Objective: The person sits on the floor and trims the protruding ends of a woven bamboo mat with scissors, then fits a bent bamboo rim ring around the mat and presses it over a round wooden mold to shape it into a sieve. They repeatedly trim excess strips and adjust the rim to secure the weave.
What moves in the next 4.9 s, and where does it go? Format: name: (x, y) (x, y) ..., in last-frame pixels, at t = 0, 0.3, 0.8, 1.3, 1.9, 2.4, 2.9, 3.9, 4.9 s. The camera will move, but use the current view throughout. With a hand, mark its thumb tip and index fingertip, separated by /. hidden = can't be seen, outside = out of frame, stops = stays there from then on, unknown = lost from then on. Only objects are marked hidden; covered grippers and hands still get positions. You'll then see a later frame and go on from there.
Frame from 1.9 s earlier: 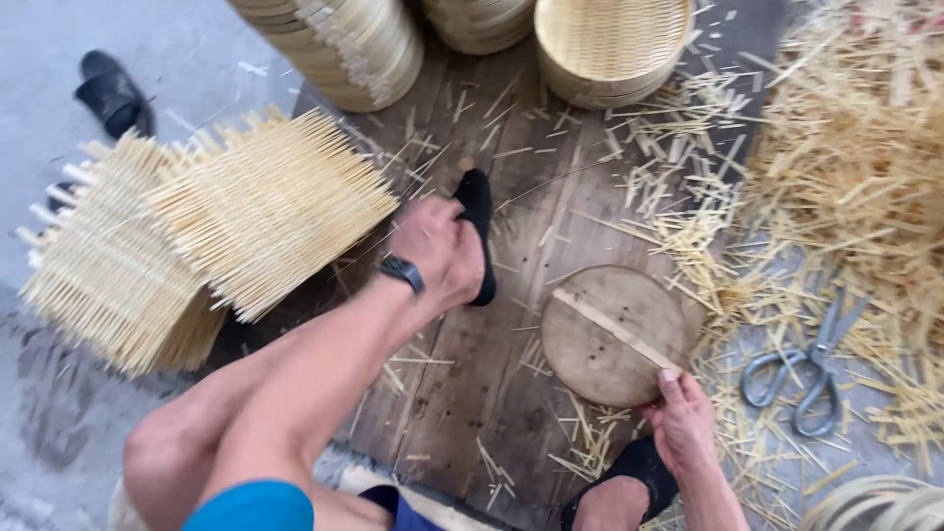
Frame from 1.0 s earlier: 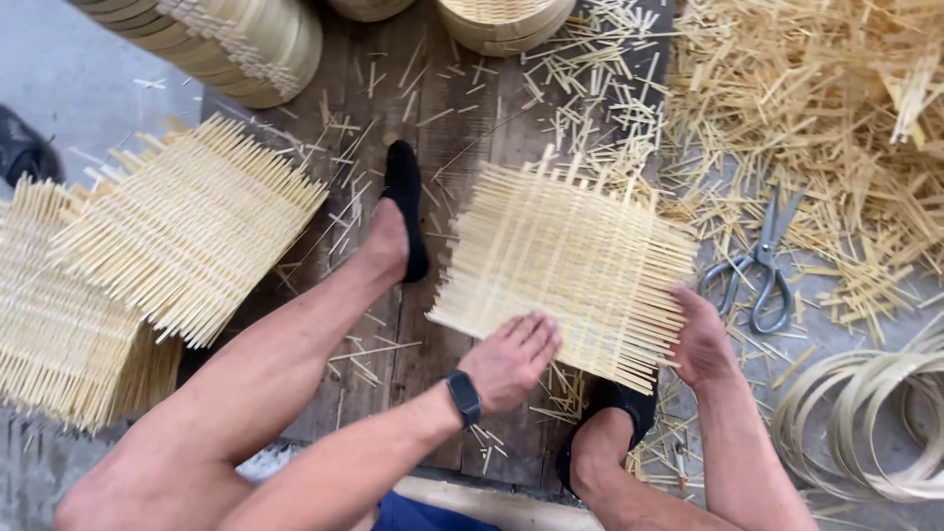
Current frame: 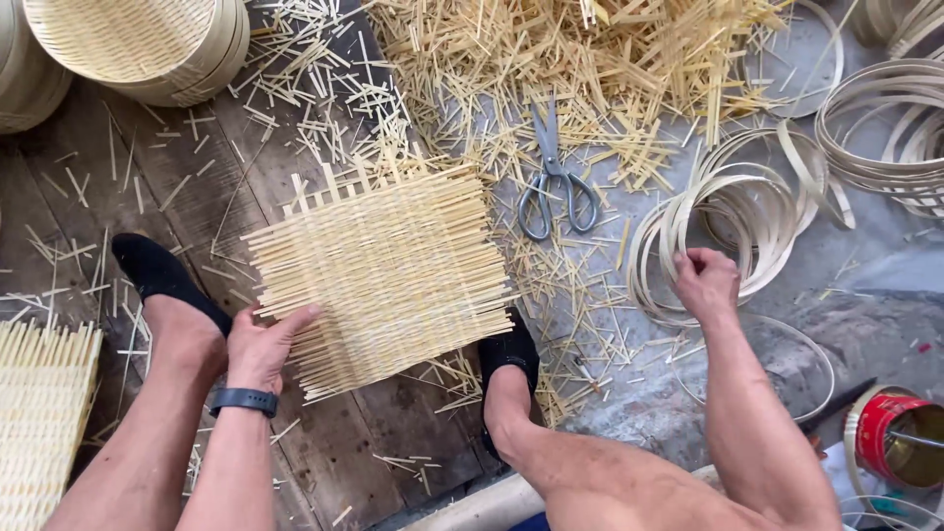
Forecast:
bamboo rim ring: (723, 236) (768, 183) (469, 393) (415, 377) (372, 324) (372, 286) (380, 285) (384, 282) (374, 293)
bunch of bamboo rings: (712, 243) (674, 257) stops
left hand: (314, 310)/(272, 298) (256, 274)/(189, 245) (347, 292)/(379, 312) (296, 281)/(349, 319) (248, 277)/(266, 306) (292, 307)/(286, 296) (308, 307)/(295, 299) (312, 304)/(302, 303) (342, 237)/(339, 225)
right hand: (678, 256)/(686, 256) (725, 248)/(724, 241) (388, 305)/(379, 288) (354, 324)/(362, 297) (423, 235)/(414, 266) (443, 260)/(444, 239) (448, 257)/(451, 245) (449, 254)/(455, 246) (358, 372)/(331, 332)

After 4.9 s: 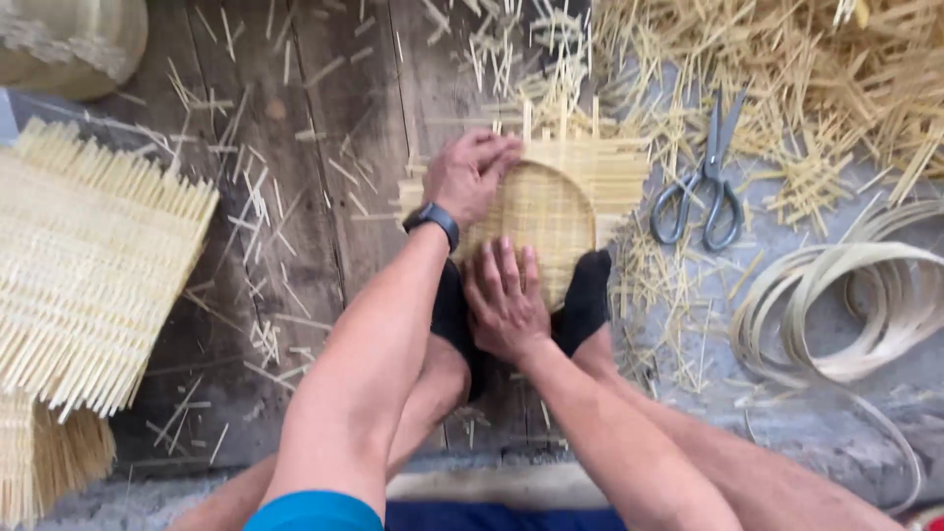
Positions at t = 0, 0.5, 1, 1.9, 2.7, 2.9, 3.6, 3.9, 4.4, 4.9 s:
round wooden mold: hidden hidden hidden (554, 222) (549, 235) (554, 240) (546, 234) (540, 246) stops
woven bamboo mat: (531, 221) (510, 248) (539, 252) (594, 232) (578, 242) (586, 247) (573, 234) (563, 246) (565, 248) (574, 246)
bamboo rim ring: (524, 236) (511, 258) (526, 235) hidden hidden hidden (541, 235) (539, 246) stops
gray metal scissors: (708, 177) (708, 177) (708, 177) (696, 213) (635, 227) (632, 217) (632, 219) (632, 220) (631, 217) (636, 238)
left hand: (515, 165)/(514, 150) (506, 161)/(502, 183) (546, 199)/(527, 160) (559, 255)/(543, 178) (544, 262)/(549, 195) (547, 264)/(557, 196) (579, 277)/(571, 224) (563, 281)/(566, 245) (557, 299)/(562, 278) (574, 280)/(543, 216)
right hand: (472, 306)/(467, 259) (531, 181)/(531, 186) (766, 156)/(779, 191) (669, 255)/(683, 248) (658, 246)/(676, 239) (636, 232)/(674, 219) (654, 232)/(679, 226) (665, 230)/(676, 227) (661, 234)/(679, 230) (649, 252)/(657, 247)

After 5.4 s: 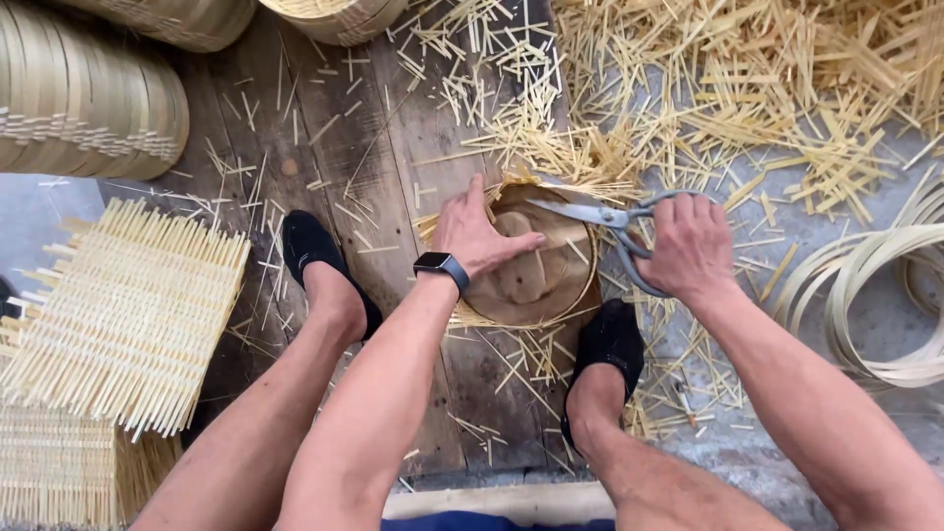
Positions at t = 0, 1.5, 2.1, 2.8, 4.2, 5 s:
round wooden mold: (524, 257) (517, 277) (505, 272) (507, 278) (528, 284) (528, 290)
woven bamboo mat: (521, 255) (514, 274) (505, 272) (506, 278) (528, 284) (528, 290)
bamboo rim ring: (524, 255) (517, 277) (505, 272) (506, 278) (528, 284) (528, 290)
gray metal scissors: (617, 220) (595, 231) (609, 232) (600, 244) (683, 197) (683, 197)
left hand: (542, 245)/(470, 177) (513, 304)/(530, 242) (548, 308)/(532, 265) (535, 318)/(532, 279) (521, 222)/(506, 207) (485, 212)/(476, 210)
right hand: (626, 246)/(657, 216) (617, 240)/(644, 220) (638, 238)/(656, 231) (628, 246)/(652, 238) (595, 275)/(605, 265) (590, 288)/(606, 283)

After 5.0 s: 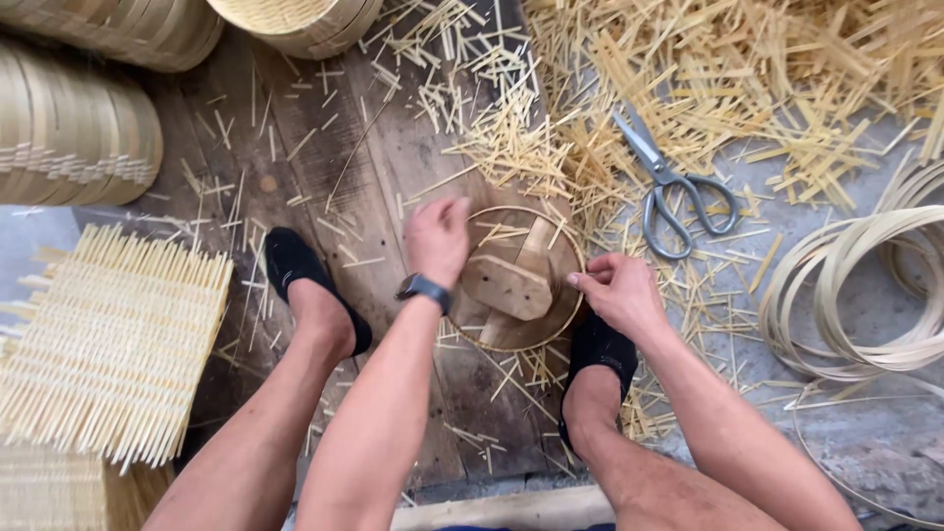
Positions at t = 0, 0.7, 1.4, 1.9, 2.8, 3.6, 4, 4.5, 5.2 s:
round wooden mold: (513, 279) (523, 238) (549, 266) (593, 253) (669, 240) (557, 246) (503, 234) (518, 223) hidden
woven bamboo mat: (513, 279) (521, 240) (530, 252) (460, 252) outside outside stops
bamboo rim ring: (513, 279) (521, 240) (534, 253) (460, 251) outside outside stops
woven bamboo mat: (115, 342) (115, 342) (115, 342) (115, 342) (115, 342) (115, 342) (115, 342) (66, 359) (478, 254)
left hand: (465, 201)/(456, 199) (469, 290)/(476, 287) (501, 313)/(479, 265) (382, 241)/(409, 240) (328, 104)/(350, 92) (482, 225)/(495, 241) (224, 293)/(205, 266) (125, 323)/(126, 319) (403, 269)/(373, 250)
right hand: (576, 274)/(592, 268) (577, 286)/(572, 279) (520, 314)/(577, 228) (613, 293)/(613, 258) (694, 277)/(687, 257) (619, 244)/(573, 219) (564, 263)/(551, 268) (595, 247)/(589, 247) (552, 249)/(556, 226)

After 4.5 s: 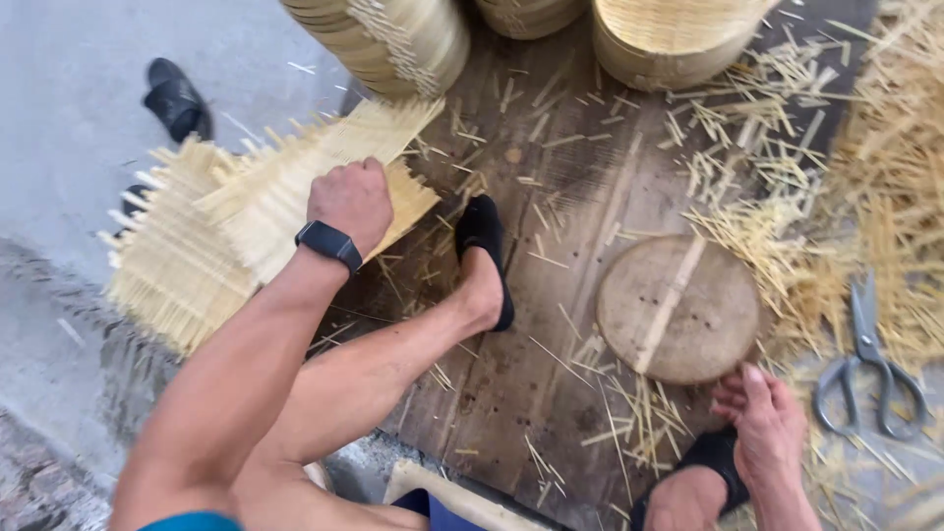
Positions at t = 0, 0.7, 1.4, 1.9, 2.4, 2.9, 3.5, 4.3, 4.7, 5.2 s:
woven bamboo mat: (325, 180) (664, 314) (676, 311) (695, 294) (702, 296) (699, 293) (681, 304) stops
bamboo rim ring: hidden hidden hidden outside outside outside outside (764, 482) (752, 351) (705, 333)
left hand: (373, 182)/(370, 180) (575, 283)/(553, 252) (620, 337)/(644, 256) (635, 378)/(694, 324) (643, 379)/(703, 323) (645, 378)/(703, 321) (906, 415)/(932, 423) (738, 294)/(711, 365) (652, 245)/(667, 271) (633, 246)/(630, 274)
right hand: (747, 372)/(732, 369) (725, 351)/(731, 334) (733, 346)/(741, 336) outside outside outside outside (745, 367)/(761, 345) outside/(885, 369) (846, 366)/(825, 357)

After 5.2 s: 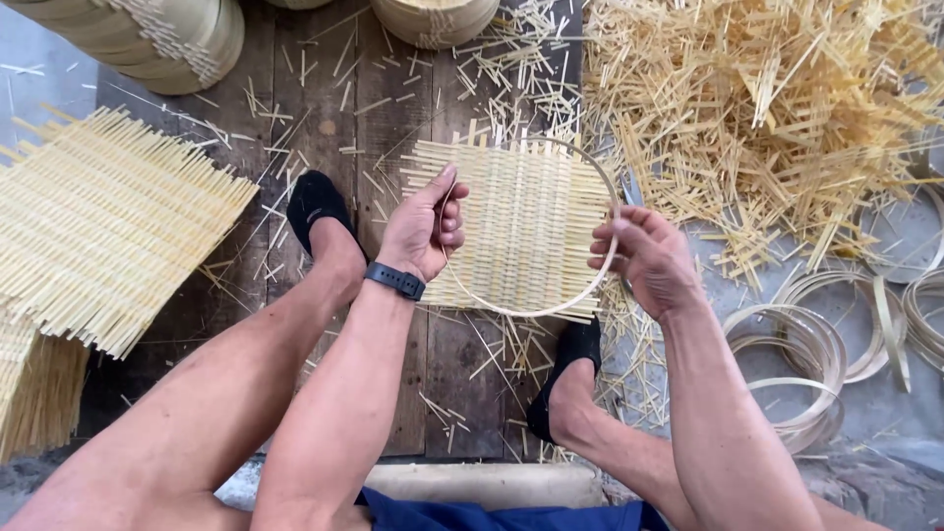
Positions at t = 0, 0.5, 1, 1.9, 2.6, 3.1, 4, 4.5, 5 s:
woven bamboo mat: (513, 224) (505, 230) (506, 228) (515, 225) (534, 219) (514, 258) (513, 242) (533, 206) (526, 201)
bamboo rim ring: (528, 226) (505, 237) (507, 235) (514, 243) (528, 238) (513, 261) (513, 244) (533, 207) (527, 209)
left hand: (450, 168)/(456, 194) (440, 232)/(433, 218) (440, 238)/(434, 224) (468, 218)/(455, 206) (521, 177)/(532, 172) (520, 172)/(510, 187) (486, 169)/(476, 197) (530, 181)/(515, 158) (525, 253)/(530, 218)
right hand: (623, 216)/(610, 217) (569, 242)/(577, 223) (571, 234)/(579, 226) (558, 243)/(573, 217) (518, 239)/(518, 209) (539, 184)/(536, 200) (536, 175)/(538, 205) (781, 207)/(787, 218) (632, 277)/(643, 265)

